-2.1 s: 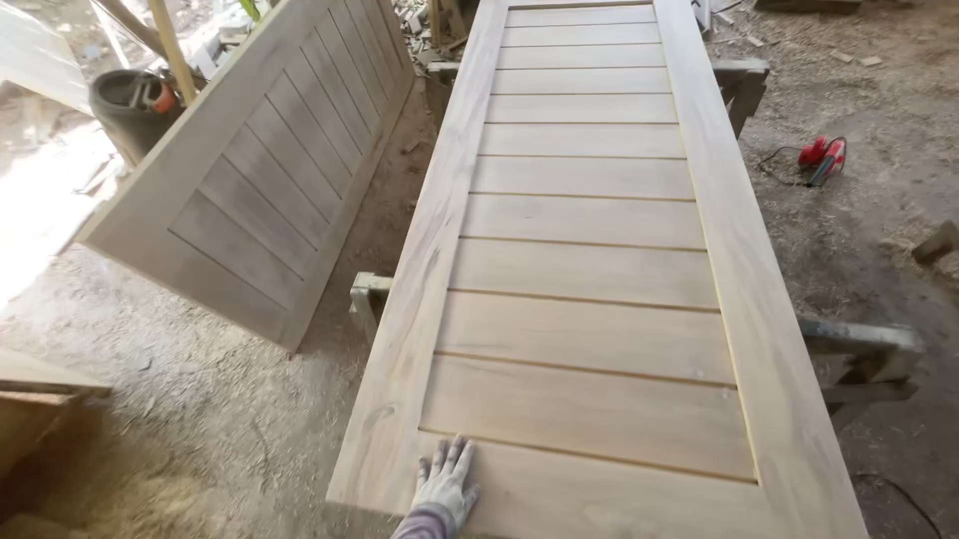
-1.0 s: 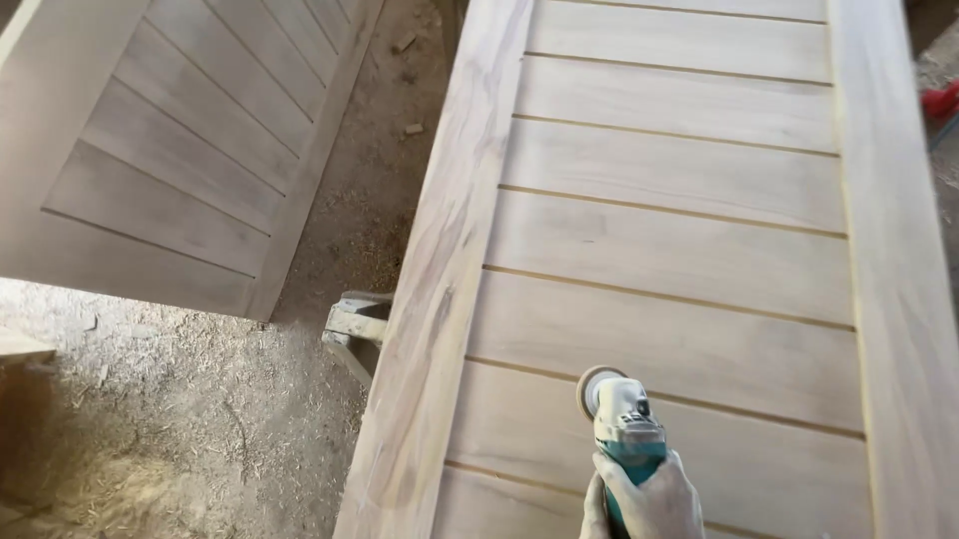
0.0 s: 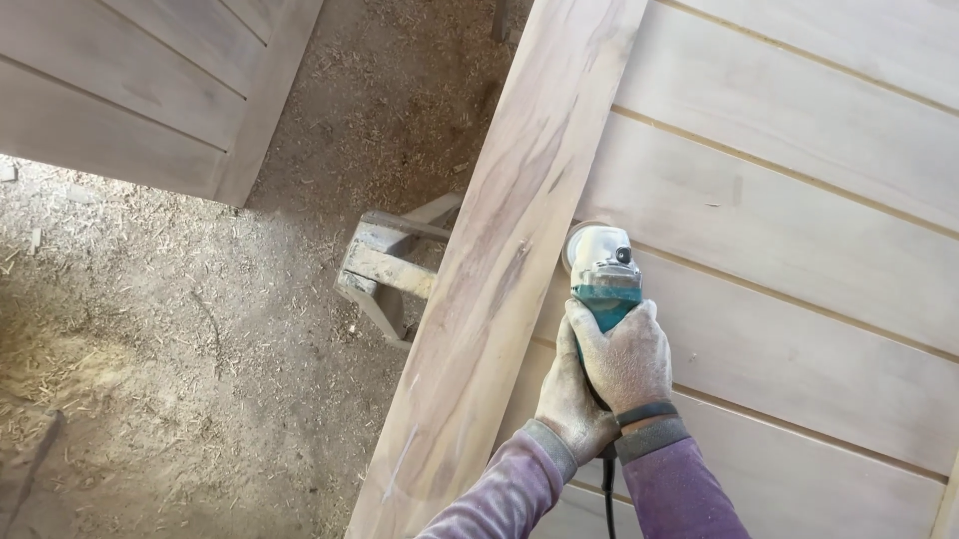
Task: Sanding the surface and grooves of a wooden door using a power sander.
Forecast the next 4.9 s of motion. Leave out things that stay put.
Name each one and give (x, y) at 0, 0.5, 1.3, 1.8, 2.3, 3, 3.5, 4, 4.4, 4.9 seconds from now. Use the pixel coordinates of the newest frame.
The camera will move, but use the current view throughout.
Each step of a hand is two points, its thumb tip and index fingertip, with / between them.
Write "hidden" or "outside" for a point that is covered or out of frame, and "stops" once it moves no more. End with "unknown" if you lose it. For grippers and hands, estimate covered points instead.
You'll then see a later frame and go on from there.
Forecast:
teal angle grinder with sanding disc: (605, 296) (574, 364) (677, 421) (839, 467) (743, 421) (714, 415) (899, 462) (735, 384) (604, 326) (636, 358)
left hand: (649, 391)/(584, 306) (554, 412)/(583, 393) (729, 532)/(647, 432) outside/(763, 445) outside/(688, 418) (773, 530)/(698, 436) outside/(812, 443) (775, 507)/(681, 387) (659, 429)/(584, 353) (697, 456)/(628, 389)
right hand: (572, 305)/(623, 320) (541, 378)/(593, 386) (642, 436)/(696, 446) (793, 457)/(820, 477) (706, 427)/(753, 438) (685, 430)/(734, 428) (855, 455)/(870, 463) (692, 389)/(746, 407) (570, 344)/(629, 348) (602, 377)/(660, 375)

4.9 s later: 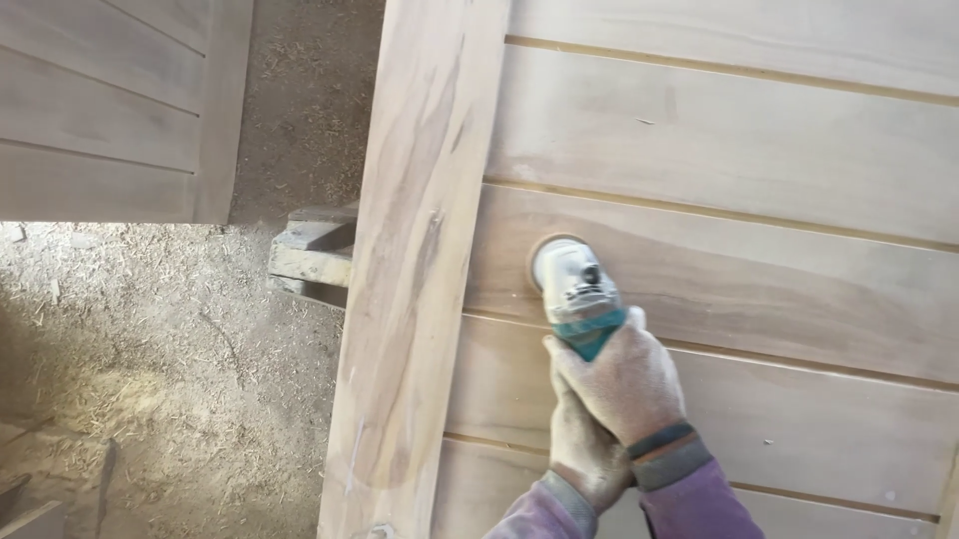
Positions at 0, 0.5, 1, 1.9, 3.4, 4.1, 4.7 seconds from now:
teal angle grinder with sanding disc: (584, 317) (763, 328) (546, 265) (750, 292) (862, 309) outside (853, 308)
left hand: (655, 413)/(585, 350) (772, 467)/(694, 335) (617, 369)/(534, 302) (802, 414)/(693, 306) (934, 434)/(804, 320) outside/(906, 322) (881, 435)/(787, 311)
right hand: (548, 344)/(614, 331) (715, 332)/(745, 338) (511, 291)/(579, 286) (706, 307)/(764, 307) (817, 321)/(866, 330) (944, 329)/(954, 344) (809, 315)/(851, 325)

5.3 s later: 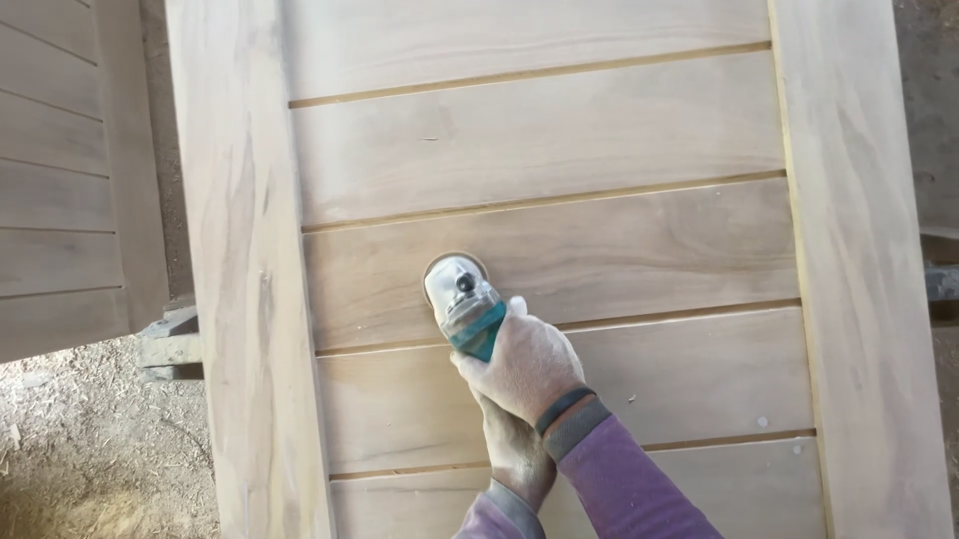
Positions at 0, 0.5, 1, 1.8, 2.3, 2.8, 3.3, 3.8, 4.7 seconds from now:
teal angle grinder with sanding disc: (475, 322) (759, 290) (803, 264) (646, 317) (775, 286) (770, 223) (573, 284) (711, 326) (374, 350)
left hand: (553, 387)/(506, 354) (794, 404)/(696, 302) (848, 383)/(746, 273) (718, 425)/(631, 348) (826, 396)/(717, 298) (814, 335)/(711, 235) (652, 384)/(568, 320) (737, 442)/(661, 346) (461, 430)/(394, 384)
right hand: (462, 355)/(514, 325) (716, 299)/(767, 307) (764, 272)/(808, 288) (625, 332)/(675, 331) (738, 294)/(778, 301) (732, 230)/(761, 240) (551, 308)/(604, 293) (665, 338)/(707, 337) (348, 391)/(410, 359)

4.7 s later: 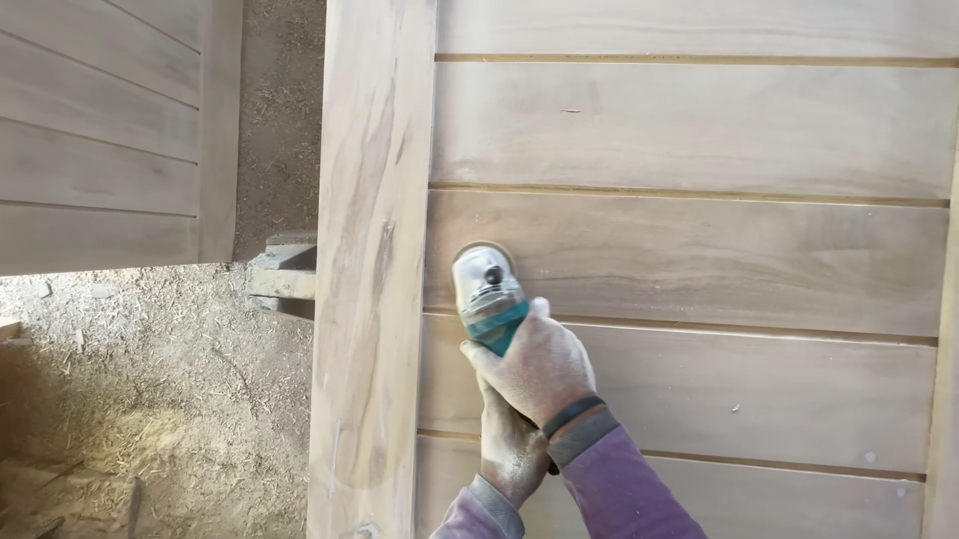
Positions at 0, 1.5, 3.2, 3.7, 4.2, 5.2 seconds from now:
teal angle grinder with sanding disc: (493, 313) (478, 363) (482, 493) (624, 519) outside (905, 538)
left hand: (577, 407)/(500, 349) (509, 474)/(449, 381) unknown
right hand: (470, 349)/(530, 327) (443, 383)/(502, 376) (455, 523)/(508, 498) outside/(650, 535) outside (859, 526)/(887, 532)

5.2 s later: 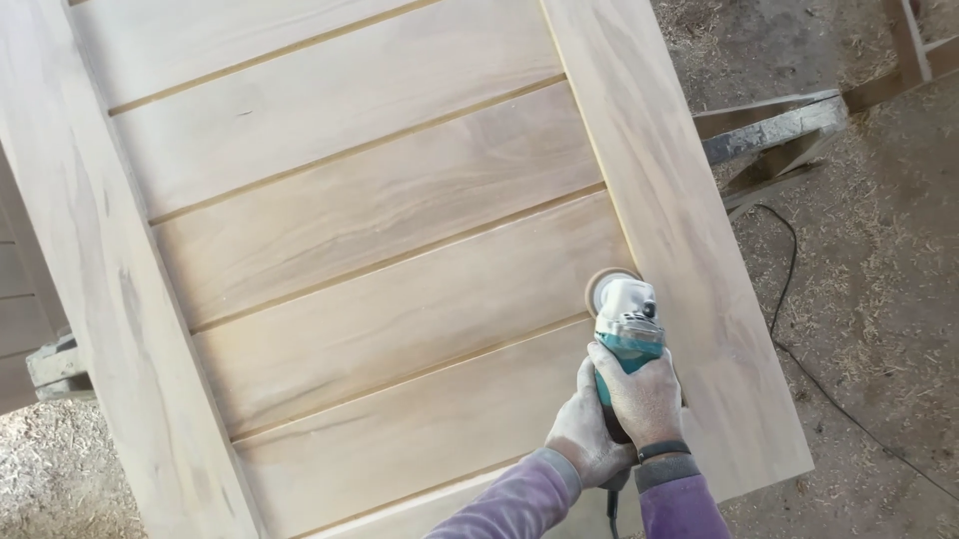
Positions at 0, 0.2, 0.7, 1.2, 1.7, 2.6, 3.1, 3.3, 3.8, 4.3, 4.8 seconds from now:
teal angle grinder with sanding disc: (628, 341) (602, 358) (452, 415) (280, 455) (491, 360) (544, 313) (374, 377) (329, 407) (530, 348) (608, 291) (556, 256)
left hand: (655, 436)/(583, 348) (618, 468)/(560, 368) (485, 530)/(430, 432) (326, 496)/(341, 459) (542, 427)/(515, 387) (585, 413)/(521, 343) (421, 443)/(401, 404) (396, 469)/(413, 441) (544, 402)/(557, 381) (654, 382)/(582, 319) (602, 343)/(538, 288)
right hand: (592, 347)/(635, 345) (564, 366)/(609, 362) (417, 436)/(473, 417) (257, 502)/(310, 455) (462, 392)/(513, 366) (514, 332)/(562, 323) (348, 412)/(399, 383) (315, 443)/(360, 403) (502, 378)/(550, 352) (577, 310)/(622, 301) (527, 275)/(573, 266)

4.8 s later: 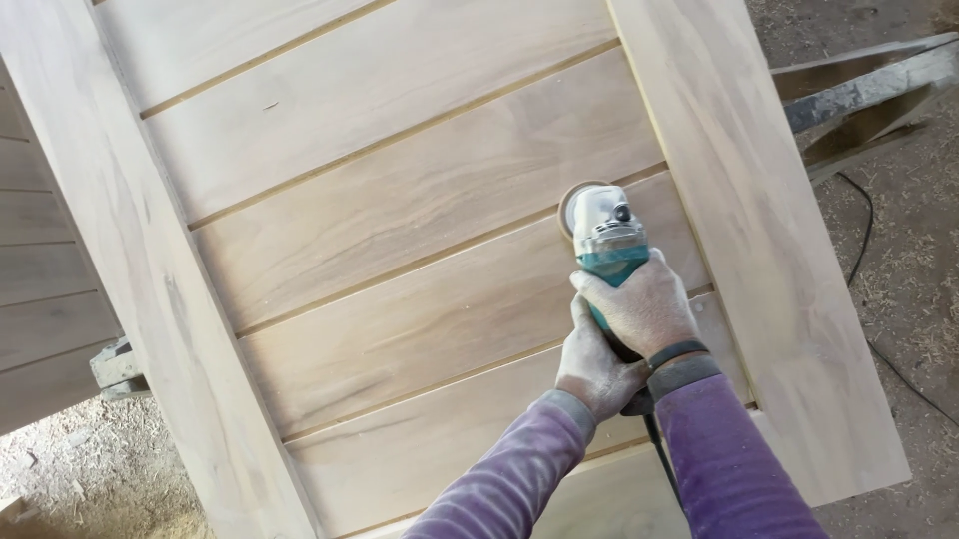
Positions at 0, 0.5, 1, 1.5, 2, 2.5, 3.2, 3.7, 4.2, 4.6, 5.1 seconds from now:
teal angle grinder with sanding disc: (611, 256) (493, 298) (376, 385) (626, 299) (640, 269) (470, 345) (678, 336) (473, 387) (319, 416) (338, 457) (413, 419)
left hand: (669, 358)/(590, 291) (558, 394)/(494, 333) (405, 427)/(447, 398) (679, 400)/(608, 330) (686, 377)/(613, 301) (548, 418)/(513, 375) (697, 461)/(634, 370) (524, 490)/(474, 424) (382, 493)/(353, 442) (386, 509)/(389, 466) (443, 533)/(410, 451)
right hand: (579, 279)/(630, 265) (465, 330)/(520, 309) (366, 424)/(405, 382) (591, 327)/(644, 314) (605, 287)/(654, 278) (454, 376)/(504, 347) (625, 358)/(663, 346) (436, 414)/(494, 389) (289, 453)/(348, 418) (302, 499)/(354, 458) (377, 448)/(431, 421)

